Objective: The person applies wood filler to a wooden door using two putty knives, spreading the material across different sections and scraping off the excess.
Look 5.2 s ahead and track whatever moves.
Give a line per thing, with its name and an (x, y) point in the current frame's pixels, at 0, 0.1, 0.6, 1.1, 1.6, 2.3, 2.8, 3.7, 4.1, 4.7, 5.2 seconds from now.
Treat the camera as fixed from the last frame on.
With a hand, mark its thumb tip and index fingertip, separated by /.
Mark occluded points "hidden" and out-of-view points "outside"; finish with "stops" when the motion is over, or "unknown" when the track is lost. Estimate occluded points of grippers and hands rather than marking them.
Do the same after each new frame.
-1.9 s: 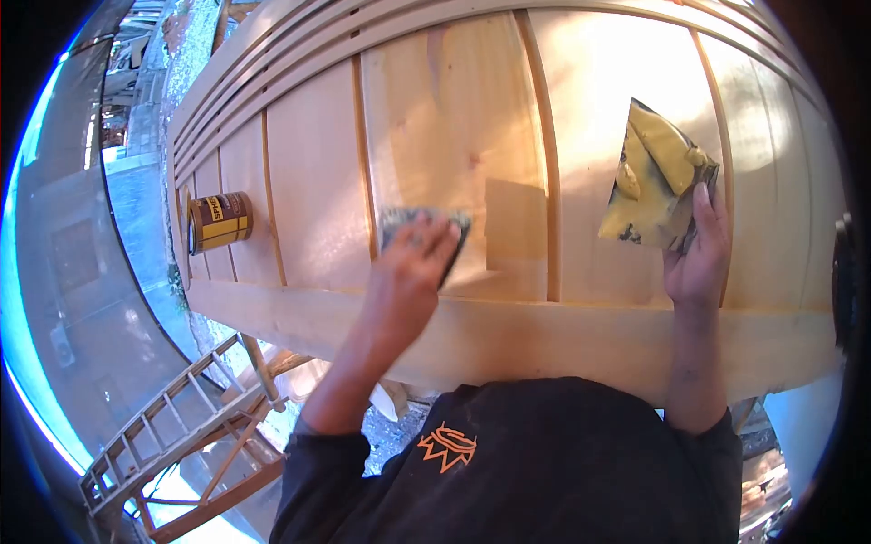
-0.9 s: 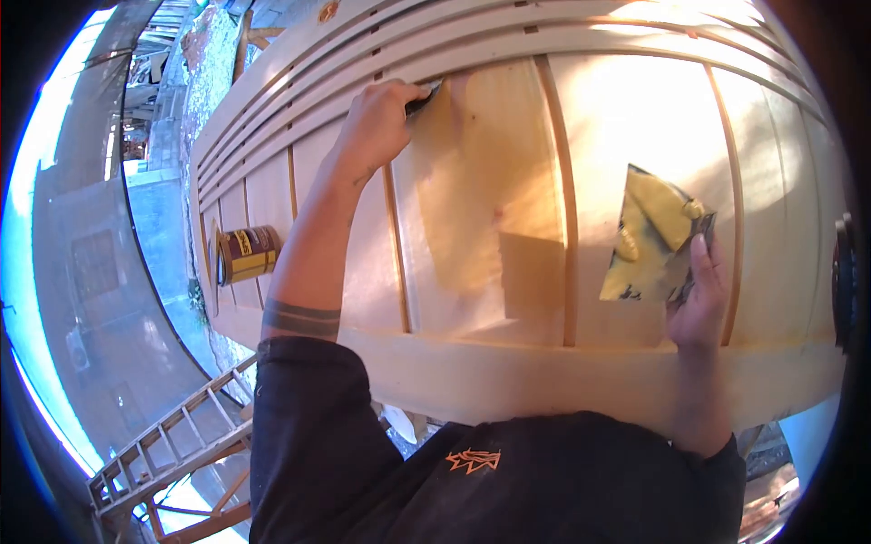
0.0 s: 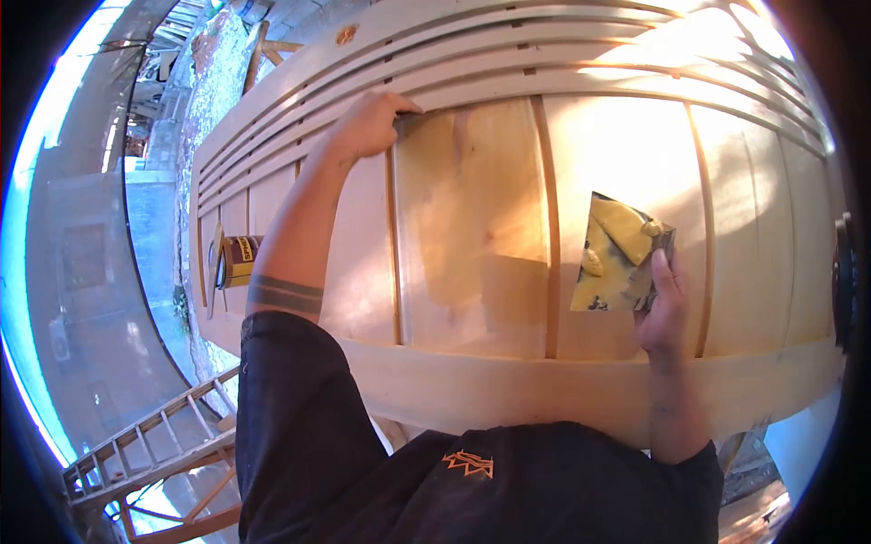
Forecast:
dark putty knife: (407, 120) (413, 125) (424, 328) (415, 354) (424, 291) (460, 219) (461, 327) (519, 397) (462, 341) (371, 374) (376, 326)
wide putty knife loaded with yellow filler: (621, 254) (624, 255) (624, 255) (611, 254) (618, 252) (621, 262) (615, 261) (595, 289) (547, 334) (493, 382) (541, 342)
left hand: (383, 126)/(417, 112) (380, 133)/(416, 123) (393, 338)/(426, 317) (390, 367)/(424, 342) (391, 298)/(428, 283) (431, 230)/(468, 213) (433, 337)/(468, 313) (521, 387)/(537, 373) (453, 358)/(474, 348) (364, 396)/(389, 392) (347, 333)/(390, 321)
right hand: (661, 250)/(645, 226) (665, 252)/(649, 228) (664, 256)/(648, 228) (649, 254)/(630, 229) (655, 248)/(637, 222) (661, 255)/(641, 235) (656, 253)/(635, 233) (644, 289)/(619, 257) (599, 329)/(572, 297) (533, 407)/(529, 369) (582, 362)/(577, 328)

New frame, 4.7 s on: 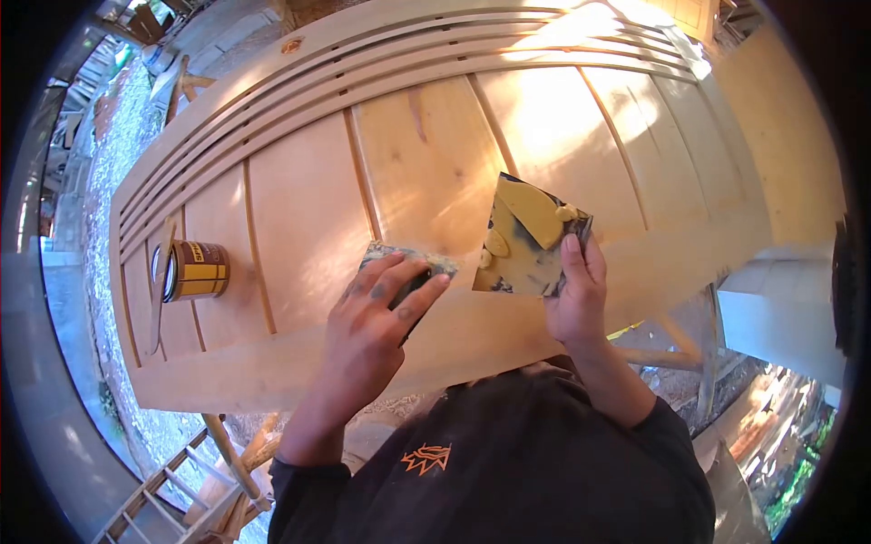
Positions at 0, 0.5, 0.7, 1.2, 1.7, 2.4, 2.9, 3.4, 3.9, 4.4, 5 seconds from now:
dark putty knife: (412, 273) (404, 226) (339, 120) (352, 106) (358, 176) (350, 97) (384, 180) (357, 142) (352, 119) (365, 124) (393, 224)
wide putty knife loaded with yellow filler: (529, 238) (545, 209) (567, 185) (566, 166) (531, 166) (534, 183) (537, 195) (555, 221) (575, 218) (567, 219) (575, 238)
left hand: (402, 316)/(442, 278) (372, 244)/(419, 216) (320, 139)/(348, 110) (334, 118)/(356, 98) (342, 187)/(374, 161) (333, 107)/(359, 95) (360, 193)/(386, 176) (336, 161)/(362, 137) (336, 131)/(360, 112) (348, 133)/(372, 124) (373, 242)/(398, 211)
right hand: (574, 233)/(554, 213) (583, 206)/(565, 190) (604, 183)/(587, 168) (601, 164)/(588, 151) (563, 155)/(545, 143) unknown

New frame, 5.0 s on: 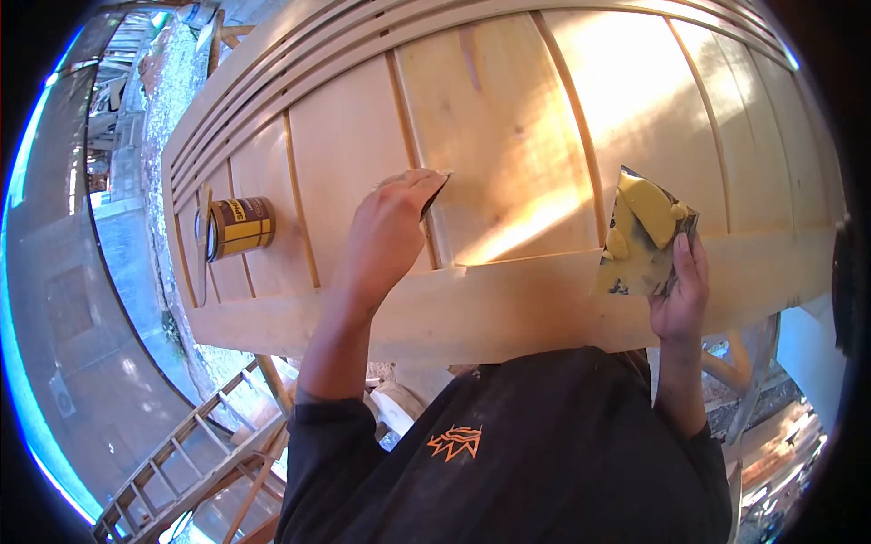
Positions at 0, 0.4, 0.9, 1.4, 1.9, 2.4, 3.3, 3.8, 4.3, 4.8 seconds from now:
dark putty knife: (433, 194) (434, 225) (455, 227) (433, 184) (454, 203) (626, 342) (541, 259) (560, 276) (551, 207) (565, 182)
wide putty knife loaded with yellow filler: (646, 235) (657, 244) (666, 238) (659, 248) (658, 257) (664, 255) (653, 259) (647, 269) (692, 276) (688, 273)
left hand: (408, 215)/(439, 179) (405, 237)/(444, 209) (433, 239)/(463, 209) (417, 207)/(450, 182) (438, 226)/(467, 201) (582, 367)/(646, 377) (498, 298)/(570, 281) (531, 325)/(601, 313) (540, 222)/(583, 208) (547, 203)/(585, 190)
right hand: (687, 239)/(669, 208) (697, 247)/(681, 217) (704, 248)/(690, 214) (698, 259)/(685, 230) (698, 268)/(685, 235) (705, 267)/(684, 229) (695, 271)/(683, 236) (686, 280)/(672, 254) (720, 298)/(714, 272) (714, 293)/(709, 268)

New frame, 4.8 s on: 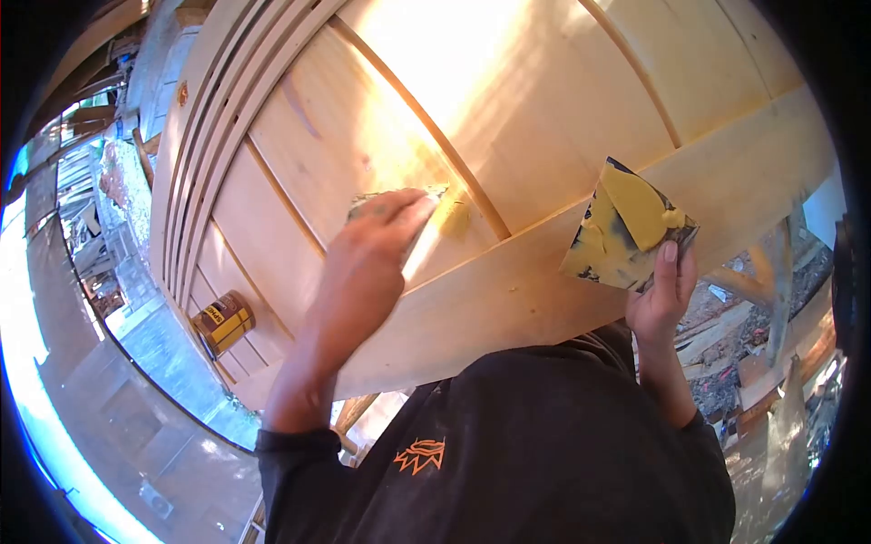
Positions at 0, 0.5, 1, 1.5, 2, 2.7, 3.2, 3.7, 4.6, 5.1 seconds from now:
dark putty knife: (403, 211) (417, 237) (391, 220) (468, 217) (474, 179) (480, 189) (404, 240) (401, 227) (349, 218) (355, 292)
wide putty knife loaded with yellow filler: (627, 228) (633, 227) (645, 228) (646, 229) (646, 223) (651, 220) (651, 223) (651, 220) (656, 216) (658, 214)
left hand: (393, 244)/(432, 205) (422, 273)/(460, 241) (363, 229)/(409, 193) (409, 200)/(471, 212) (497, 166)/(497, 184) (484, 179)/(506, 180) (376, 259)/(432, 246) (402, 261)/(445, 251) (357, 260)/(396, 256) (329, 293)/(353, 293)
right hand: (671, 245)/(659, 209) (676, 243)/(667, 211) (689, 250)/(680, 207) (689, 250)/(674, 213) (694, 250)/(683, 205) (692, 252)/(688, 203) (689, 253)/(689, 206) (690, 249)/(688, 205) (690, 246)/(690, 205) (693, 244)/(692, 199)

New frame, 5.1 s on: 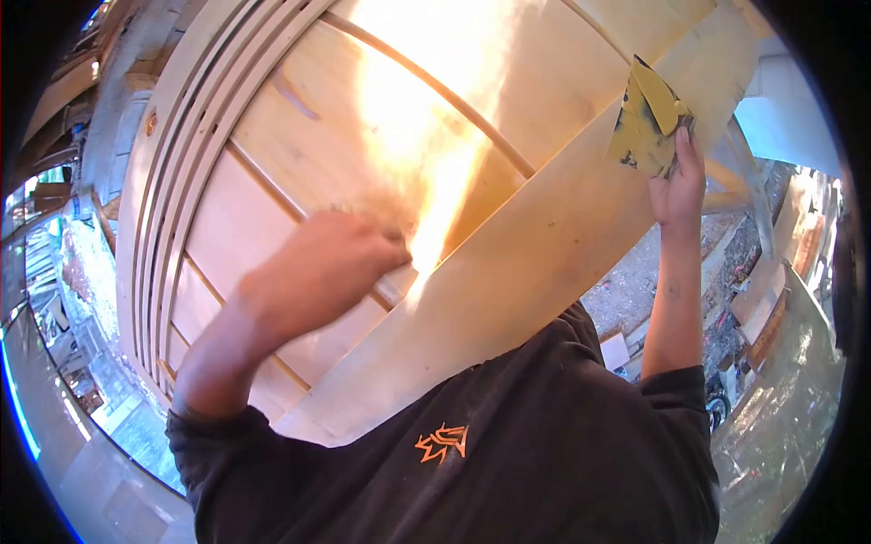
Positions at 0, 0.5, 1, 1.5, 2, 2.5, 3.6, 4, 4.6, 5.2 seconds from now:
dark putty knife: (397, 252) (379, 205) (457, 210) (461, 149) (357, 238) (358, 263) (391, 256) (405, 254) (483, 172) (445, 183)
left hand: (367, 258)/(392, 258) (348, 216)/(389, 197) (420, 200)/(457, 186) (466, 193)/(500, 187) (388, 290)/(406, 271) (383, 310)/(403, 289) (399, 248)/(422, 237) (369, 258)/(392, 253) (437, 182)/(477, 169) (453, 210)/(488, 194)

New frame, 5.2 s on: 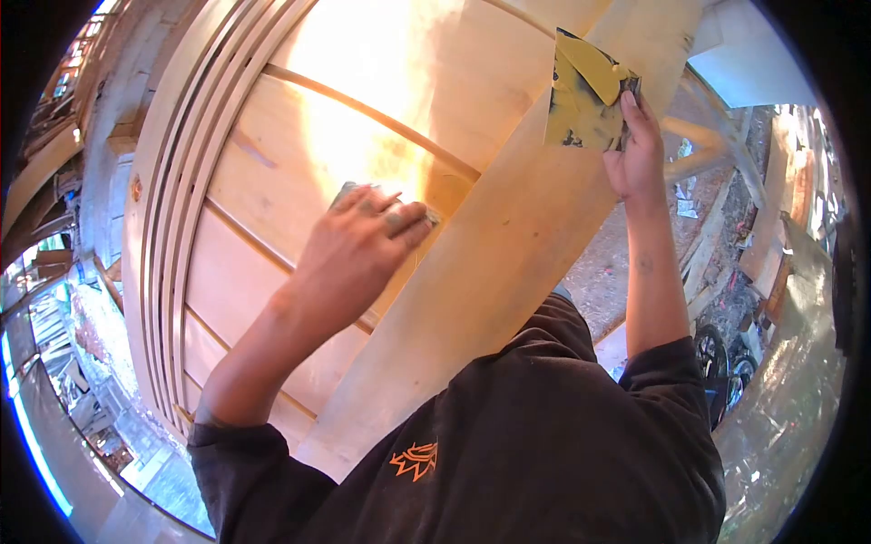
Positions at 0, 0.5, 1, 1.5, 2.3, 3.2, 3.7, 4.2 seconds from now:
dark putty knife: (381, 209) (439, 213) (434, 124) (421, 158) (323, 204) (309, 321) (229, 355) (256, 361)
wide putty knife loaded with yellow filler: (591, 95) (591, 93) (595, 91) (604, 92) (618, 93) (608, 51) (573, 35) (578, 109)
left hand: (393, 233)/(425, 211) (395, 221)/(432, 209) (449, 100)/(462, 128) (378, 141)/(421, 151) (363, 261)/(361, 258) (329, 356)/(332, 336) (227, 368)/(217, 345) (253, 375)/(241, 357)
right hand: (631, 93)/(610, 72) (632, 92)/(609, 72) (638, 93)/(616, 70) (637, 99)/(615, 74) (637, 99)/(613, 74) (621, 52)/(588, 29) (587, 33)/(548, 20) (606, 96)/(563, 77)

